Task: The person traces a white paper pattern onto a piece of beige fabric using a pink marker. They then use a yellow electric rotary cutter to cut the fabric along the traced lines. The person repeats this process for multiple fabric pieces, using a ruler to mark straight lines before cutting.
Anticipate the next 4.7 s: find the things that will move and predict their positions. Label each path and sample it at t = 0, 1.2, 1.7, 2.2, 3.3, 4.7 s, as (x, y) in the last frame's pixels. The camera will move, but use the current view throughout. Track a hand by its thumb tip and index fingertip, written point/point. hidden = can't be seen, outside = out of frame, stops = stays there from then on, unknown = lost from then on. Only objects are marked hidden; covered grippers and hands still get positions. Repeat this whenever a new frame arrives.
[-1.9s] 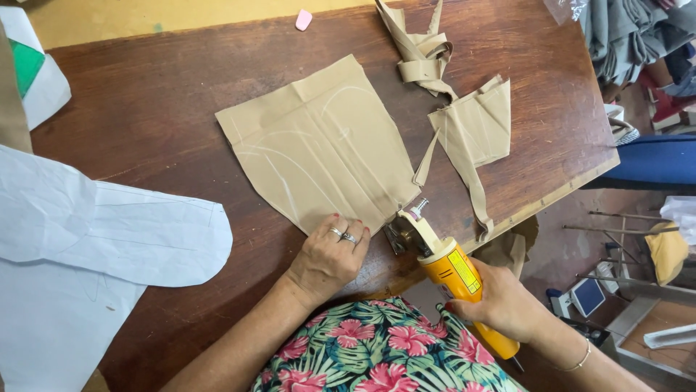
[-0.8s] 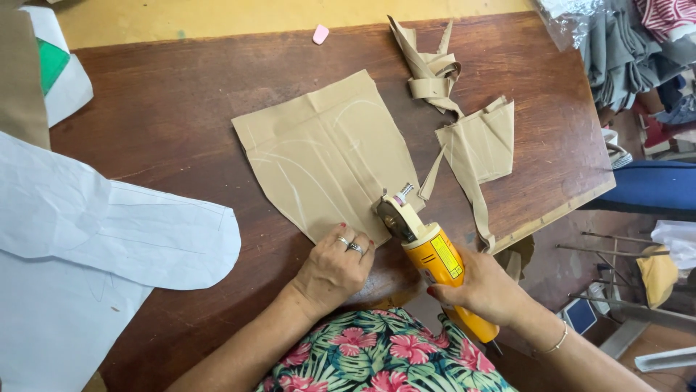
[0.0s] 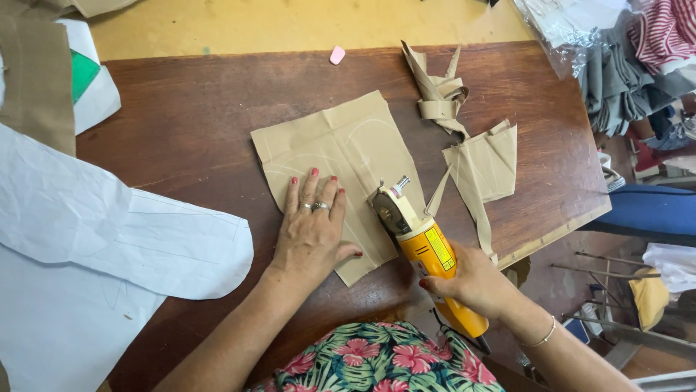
yellow electric rotary cutter: (431, 253) (395, 194) (381, 113) (511, 210) (477, 315) (463, 286)
large chalk-marked beige fabric piece: (318, 191) (313, 196) (314, 194) (306, 186) (288, 196) (288, 196)
narrow rounded beige fabric piece: hidden hidden (380, 172) (380, 172) (374, 228) (378, 230)
left hand: (356, 253)/(342, 191) (355, 251)/(338, 193) (355, 254)/(335, 196) (365, 241)/(359, 195) (398, 282)/(394, 220) (411, 286)/(400, 224)
right hand: (420, 286)/(429, 269) (381, 223)/(395, 209) (374, 126)/(366, 126) (517, 223)/(487, 216) (472, 346)/(470, 329) (452, 310)/(462, 303)

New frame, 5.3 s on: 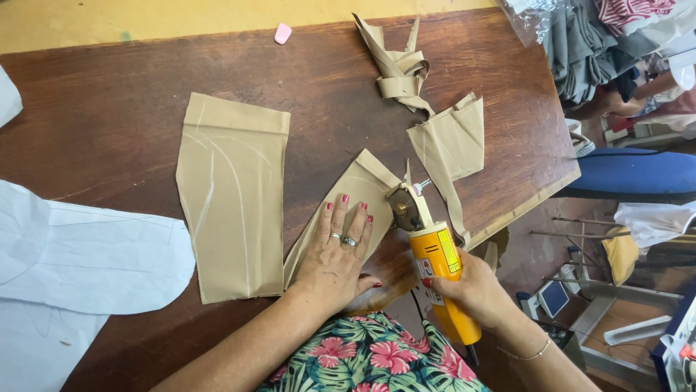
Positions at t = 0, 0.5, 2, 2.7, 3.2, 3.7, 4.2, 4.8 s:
yellow electric rotary cutter: (435, 256) (438, 242) (446, 198) (438, 183) (429, 175) (424, 158) (452, 167) (469, 231)
large chalk-marked beige fabric piece: (235, 194) (235, 194) (235, 194) (235, 194) (235, 194) (235, 194) (235, 194) (251, 177)
narrow rounded beige fabric piece: (343, 220) (343, 219) (342, 221) (343, 224) (344, 226) (342, 226) (354, 235) (356, 129)
left hand: (382, 282)/(372, 218) (381, 286)/(382, 228) (382, 286)/(383, 234) (382, 286)/(382, 234) (382, 286)/(383, 234) (385, 279)/(383, 228) (331, 263)/(328, 237) (276, 258)/(284, 253)
right hand: (425, 283)/(434, 272) (431, 272)/(439, 255) (451, 231)/(443, 204) (450, 216)/(435, 183) (445, 204)/(432, 178) (432, 187)/(427, 169) (450, 188)/(445, 176) (468, 255)/(452, 234)

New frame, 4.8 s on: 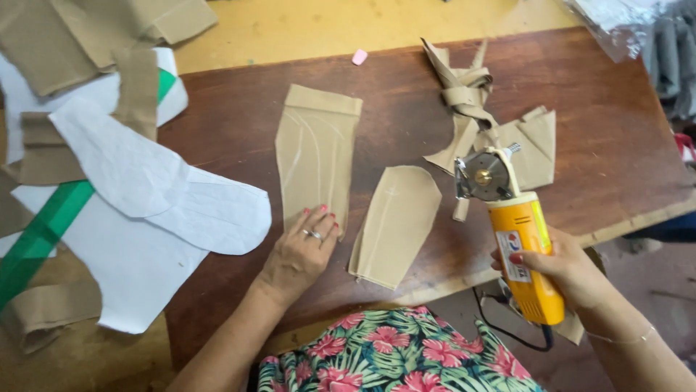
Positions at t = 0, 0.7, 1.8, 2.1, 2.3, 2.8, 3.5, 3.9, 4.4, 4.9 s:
yellow electric rotary cutter: (519, 235) (517, 273) (486, 273) (472, 279) (474, 288) (466, 272) (511, 157) (488, 164) (492, 176) (492, 176)
large chalk-marked beige fabric piece: (316, 163) (321, 146) (314, 145) (309, 161) stops
white teardrop-shaped paper pattern: (122, 161) (122, 161) (122, 161) (122, 161) (122, 161) (122, 161) (139, 161) (115, 152) (326, 252) (327, 242)
left hand: (329, 232)/(336, 229) (326, 227)/(353, 211) (314, 212)/(322, 216) (357, 230)/(357, 238) (346, 247)/(347, 230) (318, 258)/(325, 257) (191, 215)/(158, 183) (146, 191)/(149, 181) (306, 259)/(317, 257) (253, 199)/(270, 192)
right hand: (514, 258)/(502, 239) (511, 291)/(498, 278) (482, 295)/(474, 288) (468, 307)/(464, 289) (470, 316)/(468, 301) (460, 298)/(469, 291) (492, 180)/(513, 160) (470, 184)/(513, 152) (431, 241)/(429, 178) (404, 271)/(389, 267)

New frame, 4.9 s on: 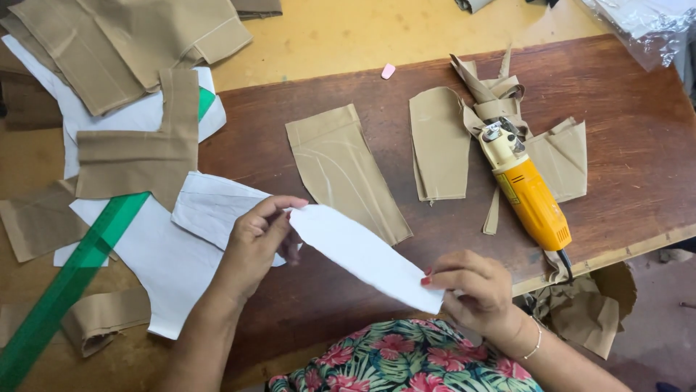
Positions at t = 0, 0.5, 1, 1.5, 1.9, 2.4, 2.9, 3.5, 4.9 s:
white teardrop-shaped paper pattern: (362, 256) (351, 189) (346, 194) (344, 193) (349, 197) (342, 199) stops
pink tailor's chalk: (387, 71) (387, 71) (387, 71) (387, 71) (387, 71) (384, 72) (395, 78) (379, 178) (383, 218)
left hand: (291, 213)/(306, 206) (320, 158)/(316, 129) (316, 162)/(315, 139) (314, 160)/(315, 142) (338, 164)/(339, 161) (375, 243)/(354, 172) (376, 243)/(354, 168) (375, 242)/(360, 170) (372, 242)/(362, 169)
right hand: (443, 288)/(427, 283) (395, 240)/(390, 236) (385, 242)/(379, 241) (385, 246)/(376, 243) (388, 257)/(373, 247) (402, 105)/(384, 89) (396, 86)/(392, 74) (379, 186)/(379, 171) (383, 222)/(387, 215)

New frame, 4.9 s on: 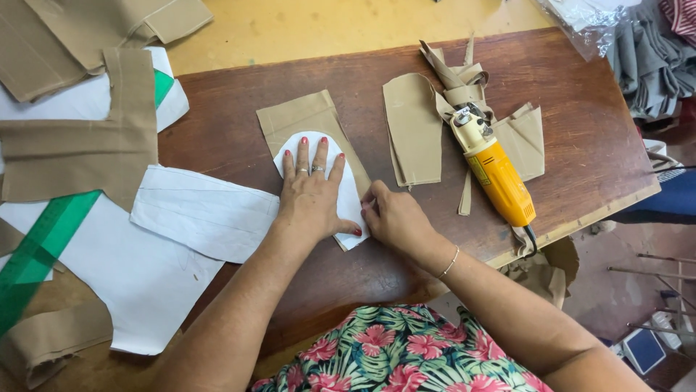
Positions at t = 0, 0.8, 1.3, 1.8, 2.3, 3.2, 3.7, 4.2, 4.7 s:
yellow electric rotary cutter: (494, 171) (494, 171) (491, 161) (499, 160) (556, 183) (462, 274) (443, 256) (432, 235) (417, 210)
large chalk-marked beige fabric piece: (315, 161) (315, 161) (315, 161) (327, 166) (324, 163) (328, 151) stops
white teardrop-shaped paper pattern: (321, 185) (335, 188) (216, 113) (214, 119) stops
pink tailor's chalk: (365, 206) (366, 82) stops
left hand: (356, 231)/(341, 157) (311, 160)/(300, 135) (199, 128)/(130, 94) (361, 249)/(366, 219) (378, 241)/(373, 204) (366, 223)/(370, 217) (362, 215)/(364, 221) (362, 217)/(367, 221) (368, 223)/(367, 224)
right hand: (365, 210)/(368, 203) (395, 109)/(386, 84) (481, 179)/(517, 149) (490, 184)/(520, 172) (565, 219)/(516, 187) (468, 313)/(473, 302) (442, 294)/(451, 284) (432, 274)/(442, 268) (409, 249)/(425, 240)

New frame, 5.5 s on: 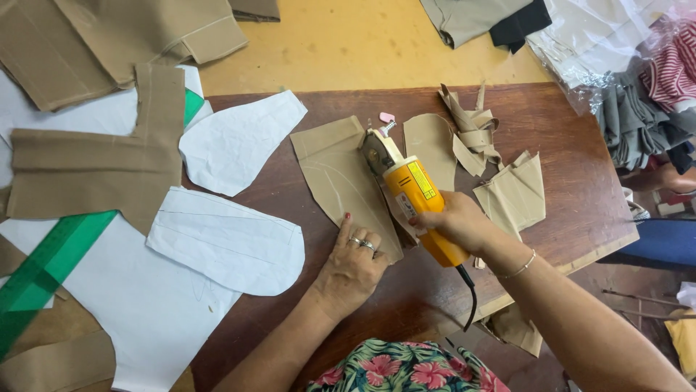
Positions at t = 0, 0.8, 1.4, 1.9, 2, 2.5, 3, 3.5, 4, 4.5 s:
yellow electric rotary cutter: (414, 194) (458, 233) (452, 296) (443, 277) (443, 274) (441, 267) (442, 262) stops
large chalk-marked beige fabric piece: (343, 187) (353, 226) (357, 232) (356, 232) (356, 231) (357, 232) (356, 233) (353, 238) (352, 238) (347, 236)
left hand: (385, 260)/(376, 261) (359, 268)/(372, 252) (361, 262)/(369, 268) (357, 265)/(366, 273) (358, 266)/(366, 270) (355, 265)/(361, 275) (351, 261)/(355, 279) (348, 266)/(351, 280) (343, 264)/(347, 280) (384, 279)/(378, 243)
right hand: (407, 224)/(419, 219) (465, 278)/(461, 266) (456, 334)/(463, 324) (442, 315)/(451, 309) (442, 310)/(450, 307) (441, 302)/(450, 297) (441, 300)/(450, 293) (442, 297)/(452, 289) stops

